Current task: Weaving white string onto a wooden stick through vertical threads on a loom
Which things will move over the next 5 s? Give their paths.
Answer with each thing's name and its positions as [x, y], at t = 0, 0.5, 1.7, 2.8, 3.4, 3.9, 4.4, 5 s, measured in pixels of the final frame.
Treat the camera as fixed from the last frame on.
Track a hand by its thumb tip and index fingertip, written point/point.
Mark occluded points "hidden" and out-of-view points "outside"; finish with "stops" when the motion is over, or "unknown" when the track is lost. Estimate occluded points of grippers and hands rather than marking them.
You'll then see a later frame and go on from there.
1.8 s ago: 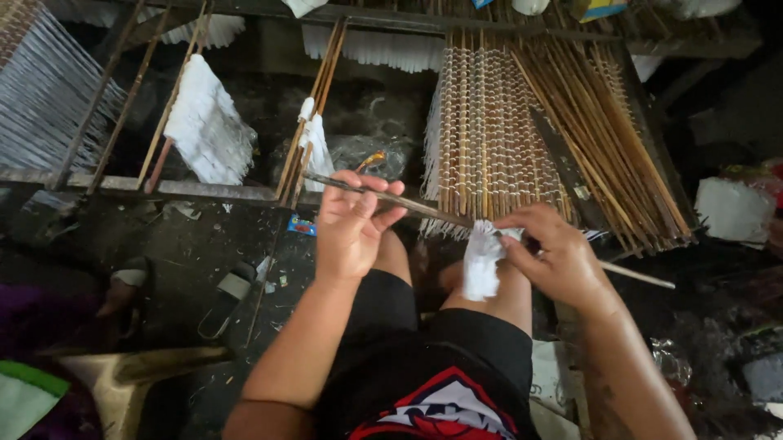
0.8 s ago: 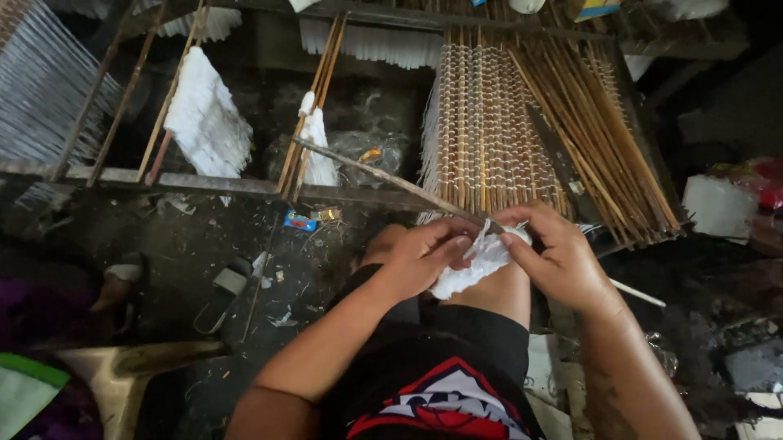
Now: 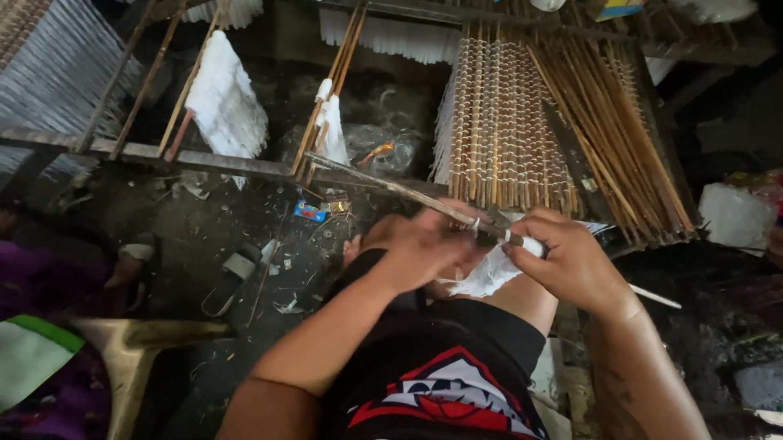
long wooden stick: [492, 230] [498, 235] [499, 226] [536, 185] [502, 202] [477, 203] [484, 211] [493, 211]
bundle of white strings: [492, 269] [480, 269] [479, 270] [503, 232] [474, 250] [461, 249] [451, 246] [458, 253]
left hand: [476, 245]/[478, 219] [468, 232]/[471, 228] [488, 252]/[492, 258] [382, 227]/[385, 217] [427, 195]/[436, 185] [423, 190]/[420, 216] [356, 167]/[352, 186] [354, 173]/[354, 177]
right hand: [510, 247]/[507, 241] [506, 248]/[501, 243] [512, 241]/[490, 206] [539, 198]/[517, 156] [516, 217]/[482, 185] [497, 216]/[485, 197] [499, 226]/[487, 202] [504, 229]/[505, 208]

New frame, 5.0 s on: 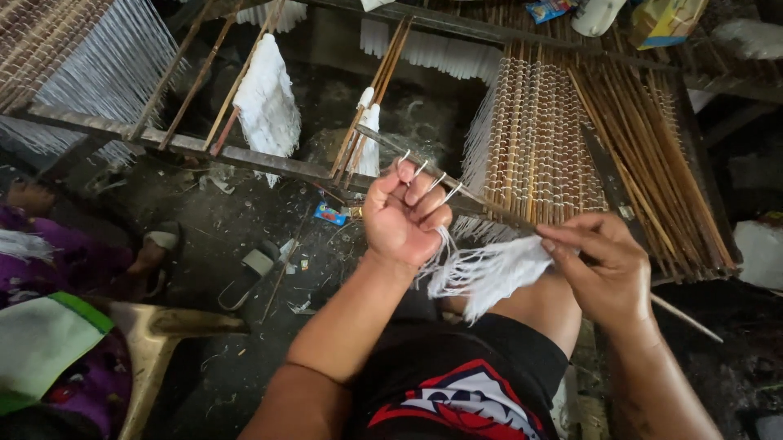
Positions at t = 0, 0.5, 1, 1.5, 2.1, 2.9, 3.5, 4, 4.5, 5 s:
long wooden stick: [536, 229] [546, 231] [547, 239] [547, 246] [564, 239] [577, 188] [493, 212] [474, 209] [470, 200] [469, 204]
bundle of white strings: [499, 268] [501, 259] [507, 277] [511, 283] [508, 256] [546, 236] [507, 255] [506, 252] [510, 257] [508, 258]
left hand: [403, 180]/[402, 184] [438, 185]/[419, 188] [440, 189]/[414, 189] [454, 197]/[423, 193] [405, 178]/[410, 188] [464, 246]/[472, 237] [429, 187]/[450, 193] [491, 234]/[500, 230] [497, 243]/[507, 231] [478, 226]/[485, 235]
right hand: [546, 247]/[549, 227] [553, 244]/[555, 222] [551, 249]/[550, 227] [551, 254]/[548, 229] [559, 248]/[558, 223] [591, 196]/[583, 172] [539, 236]/[530, 213] [541, 239]/[526, 210] [549, 236]/[523, 206] [551, 239]/[528, 218]

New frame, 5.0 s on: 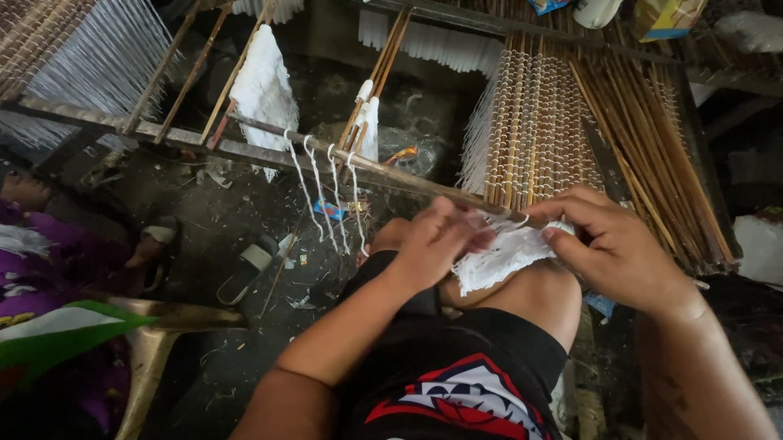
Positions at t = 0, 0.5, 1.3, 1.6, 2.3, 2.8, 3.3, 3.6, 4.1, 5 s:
long wooden stick: [467, 199] [464, 209] [457, 200] [460, 197] [461, 191] [467, 195] [463, 194] [445, 192] [452, 184] [475, 194]
left hand: [477, 221]/[483, 230] [466, 210]/[470, 211] [508, 238]/[504, 266] [491, 222]/[496, 230] [515, 244]/[524, 241] [488, 228]/[496, 221] [463, 209]/[480, 210] [456, 206]/[460, 220] [450, 201]/[452, 222] [385, 171]/[383, 180]
right hand: [550, 235]/[527, 214] [547, 241]/[519, 229] [536, 244]/[519, 206] [543, 243]/[522, 206] [535, 228]/[518, 206] [549, 230]/[520, 203] [546, 231]/[539, 204] [537, 231]/[519, 214] [541, 232]/[513, 206] [552, 235]/[542, 218]

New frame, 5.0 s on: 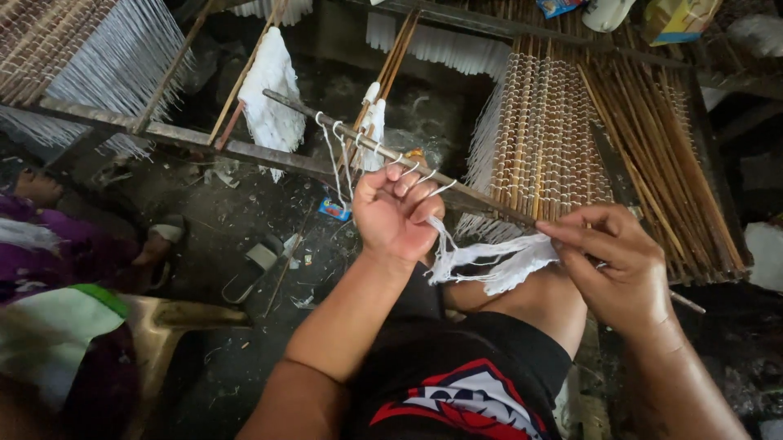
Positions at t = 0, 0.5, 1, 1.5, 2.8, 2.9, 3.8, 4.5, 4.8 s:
long wooden stick: [483, 198] [498, 200] [555, 157] [504, 195] [435, 178] [437, 180] [419, 177] [421, 186] [425, 177]
bundle of white strings: [514, 259] [513, 251] [557, 234] [519, 255] [518, 253] [516, 255] [521, 260] [516, 262] [523, 263]
left hand: [393, 174]/[390, 183] [400, 177]/[394, 188] [392, 232]/[392, 244] [509, 207]/[521, 186] [512, 222]/[518, 217] [502, 218]/[511, 212] [515, 221]/[510, 216] [507, 236]/[514, 227] [530, 240]/[536, 237]
right hand: [561, 240]/[551, 223] [565, 234]/[558, 215] [615, 186]/[608, 160] [562, 225]/[549, 201] [553, 237]/[543, 214] [555, 237]/[545, 214] [563, 241]/[529, 202] [567, 243]/[537, 224] [571, 242]/[536, 208]

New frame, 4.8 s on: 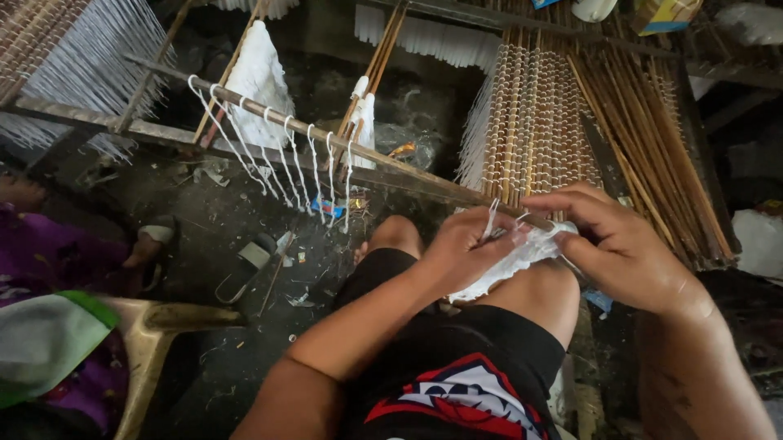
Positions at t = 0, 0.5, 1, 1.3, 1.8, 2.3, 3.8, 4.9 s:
long wooden stick: [414, 172] [417, 178] [419, 178] [425, 177] [425, 175] [403, 164] [483, 149] [474, 162]
bundle of white strings: [514, 257] [515, 253] [514, 252] [511, 253] [512, 253] [498, 258] [546, 233] [530, 237]
left hand: [521, 234]/[526, 230] [516, 226]/[524, 224] [514, 223]/[523, 212] [502, 231]/[511, 202] [465, 198]/[487, 193] [453, 199]/[451, 215] [397, 207]/[396, 219] [440, 199]/[431, 143]
right hand: [561, 235]/[526, 201] [560, 239]/[530, 196] [555, 240]/[530, 192] [544, 238]/[531, 200] [547, 228]/[537, 209] [536, 230]/[512, 204] [596, 190]/[588, 165] [581, 200]/[565, 175]

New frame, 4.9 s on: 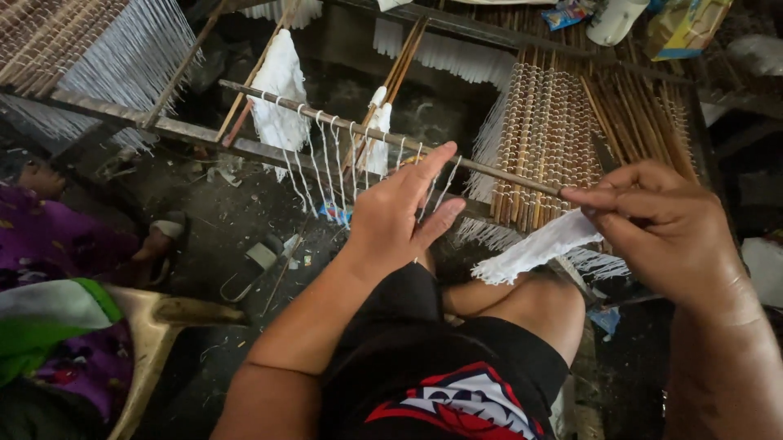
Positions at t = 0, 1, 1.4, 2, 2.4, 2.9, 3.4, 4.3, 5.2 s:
long wooden stick: [489, 170] [433, 179] [435, 179] [428, 179] [414, 172] [414, 175] [420, 179] [422, 176] [414, 173]
bundle of white strings: [541, 246] [523, 260] [522, 252] [520, 255] [523, 262] [523, 267] [526, 267] [525, 267] [522, 258]
left hand: [457, 203]/[450, 149] [528, 240]/[535, 231] [497, 213]/[505, 226] [501, 219]/[510, 218] [509, 225]/[508, 228] [526, 248]/[532, 248] [490, 211]/[508, 212] [531, 247]/[533, 244] [479, 210]/[497, 200]
right hand: [593, 211]/[578, 187] [560, 236]/[539, 211] [571, 237]/[544, 209] [554, 245]/[536, 211] [544, 244]/[530, 213] [536, 245]/[530, 219] [542, 243]/[539, 229] [546, 242]/[543, 234] [561, 234]/[564, 224]

